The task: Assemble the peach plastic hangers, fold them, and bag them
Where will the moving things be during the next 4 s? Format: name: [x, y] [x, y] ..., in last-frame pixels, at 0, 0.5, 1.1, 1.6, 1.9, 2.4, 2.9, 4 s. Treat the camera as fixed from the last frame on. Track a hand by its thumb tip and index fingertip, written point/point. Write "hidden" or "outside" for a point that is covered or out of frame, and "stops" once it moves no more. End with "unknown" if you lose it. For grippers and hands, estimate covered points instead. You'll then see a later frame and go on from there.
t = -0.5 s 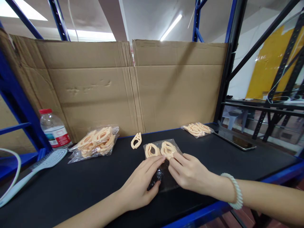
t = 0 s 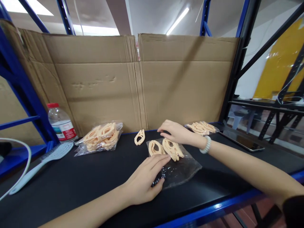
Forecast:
folded peach hanger: [172, 148] [172, 148] [172, 148] [172, 148] [172, 148] [172, 148] [178, 171] [177, 180]
folded peach hanger: [140, 137] [139, 139] [177, 128] [162, 154] [157, 152] [157, 152] [158, 177] [152, 187]
clear plastic bag of peach hangers: [172, 161] [172, 161] [172, 161] [172, 161] [172, 161] [174, 163] [179, 182] [169, 191]
left hand: [160, 178]/[173, 160] [160, 180]/[173, 161] [159, 180]/[172, 160] [160, 176]/[170, 157] [161, 173]/[170, 158] [152, 180]/[156, 182] [150, 193]/[147, 191] [132, 217]/[146, 214]
right hand: [161, 134]/[159, 134] [144, 136]/[139, 137] [183, 125]/[181, 121] [174, 174]/[175, 175] [181, 161]/[173, 158] [195, 166]/[196, 166] [200, 171]/[201, 163] [213, 183]/[202, 185]

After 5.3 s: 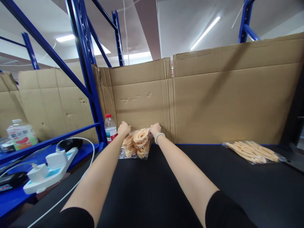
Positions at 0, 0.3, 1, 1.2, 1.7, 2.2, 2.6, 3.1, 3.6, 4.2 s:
clear plastic hanger bag: [253, 152] [253, 152] [248, 150] [235, 151] [206, 175] [208, 179] [210, 179] [206, 159] [186, 160] [197, 169]

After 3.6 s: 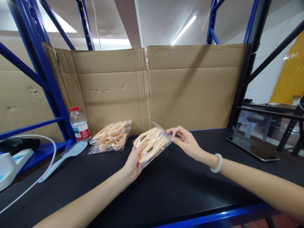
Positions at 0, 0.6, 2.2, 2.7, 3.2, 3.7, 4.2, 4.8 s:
clear plastic hanger bag: [152, 145] [162, 151] [113, 117] [115, 125] stops
peach folding hanger: hidden hidden [174, 148] [174, 148] [171, 148] [173, 140] [174, 148] [168, 154]
folded peach hanger: hidden hidden [140, 143] [140, 143] [144, 139] [149, 136] stops
folded peach hanger: hidden hidden [169, 146] [169, 146] [167, 145] [169, 135] stops
left hand: [147, 143]/[146, 139] [150, 139]/[154, 145] [103, 111]/[99, 110] [108, 113]/[104, 106] [155, 148]/[151, 138] [167, 153]/[171, 142] [160, 155]/[161, 146] [171, 161]/[167, 156]
right hand: [172, 140]/[174, 138] [192, 150]/[183, 156] [179, 148]/[176, 142] [180, 149]/[176, 141] [168, 153]/[166, 140] [172, 145]/[172, 128] [182, 149]/[179, 145] [181, 151]/[173, 139]

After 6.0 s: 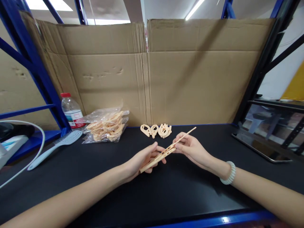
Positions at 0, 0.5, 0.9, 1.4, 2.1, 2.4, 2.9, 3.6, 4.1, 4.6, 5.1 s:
peach folding hanger: [161, 156] [156, 169] [152, 175] [151, 177] [153, 164] [153, 153] [157, 152] [161, 156] [161, 155] [160, 154] [153, 149]
peach hanger end piece with small hook: [186, 134] [185, 146] [185, 147] [191, 161] [191, 128] [182, 140] [183, 144] hidden hidden hidden [186, 141]
curved peach hanger arm: hidden hidden hidden hidden hidden hidden hidden [176, 141] [182, 142] [185, 142] [191, 127]
left hand: [162, 145]/[167, 154] [165, 158]/[162, 164] [165, 159]/[160, 170] [167, 161]/[161, 173] [162, 145]/[160, 155] [158, 141]/[159, 147] [160, 145]/[163, 143] [160, 147]/[160, 148] [162, 150]/[160, 151] [162, 149]/[163, 150] [153, 142]/[157, 146]
right hand: [175, 145]/[177, 141] [170, 157]/[169, 154] [169, 157]/[170, 160] [176, 159]/[171, 169] [182, 133]/[179, 136] [184, 145]/[178, 137] [185, 141]/[179, 140] [169, 160]/[168, 161] [170, 164]/[172, 166] [172, 161]/[174, 165] [184, 139]/[182, 141]

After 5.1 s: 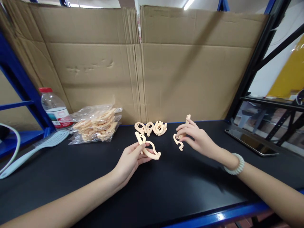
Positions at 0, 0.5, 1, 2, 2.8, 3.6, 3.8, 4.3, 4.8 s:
peach folding hanger: [148, 149] [148, 150] [148, 150] [149, 155] [149, 154] [147, 168] [147, 170] [143, 178] [138, 166]
curved peach hanger arm: [187, 125] [171, 143] stops
peach hanger end piece with small hook: hidden hidden hidden hidden [173, 148] [176, 170] [177, 171] [171, 161] [184, 138]
peach hanger hook: hidden hidden hidden [158, 167] [156, 168] [149, 184] [149, 187] [148, 188] [149, 165]
left hand: [148, 142]/[151, 145] [148, 143]/[151, 145] [147, 142]/[150, 145] [151, 148]/[153, 142] [149, 150]/[154, 140] [153, 160]/[156, 157] [153, 162]/[155, 165] [156, 157]/[154, 165] [146, 140]/[143, 147]
right hand: [180, 138]/[177, 139] [173, 155]/[172, 158] [180, 143]/[177, 141] [168, 168]/[159, 168] [172, 144]/[167, 138] [164, 156]/[162, 167] [163, 160]/[165, 171] [169, 161]/[171, 171] [183, 136]/[176, 138]

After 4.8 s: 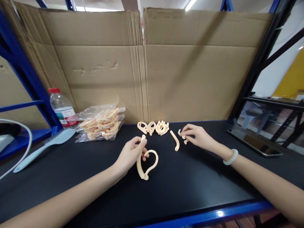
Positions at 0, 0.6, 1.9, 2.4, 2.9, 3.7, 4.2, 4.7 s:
peach folding hanger: [142, 163] [150, 159] [151, 150] [152, 146] [152, 143] [153, 145] stops
peach hanger hook: [152, 162] [160, 152] [179, 134] [167, 144] [164, 141] stops
left hand: [149, 138]/[146, 145] [152, 141]/[148, 144] [158, 158]/[162, 159] [156, 159]/[159, 158] [155, 160]/[159, 155] [146, 152]/[148, 161] [148, 152]/[153, 151] [148, 152]/[153, 151]
right hand: [185, 135]/[178, 137] [169, 173]/[159, 161] [175, 143]/[172, 140] [171, 148]/[167, 148] [171, 149]/[164, 148] [182, 130]/[179, 130] [155, 133]/[159, 127] [163, 124]/[165, 126]

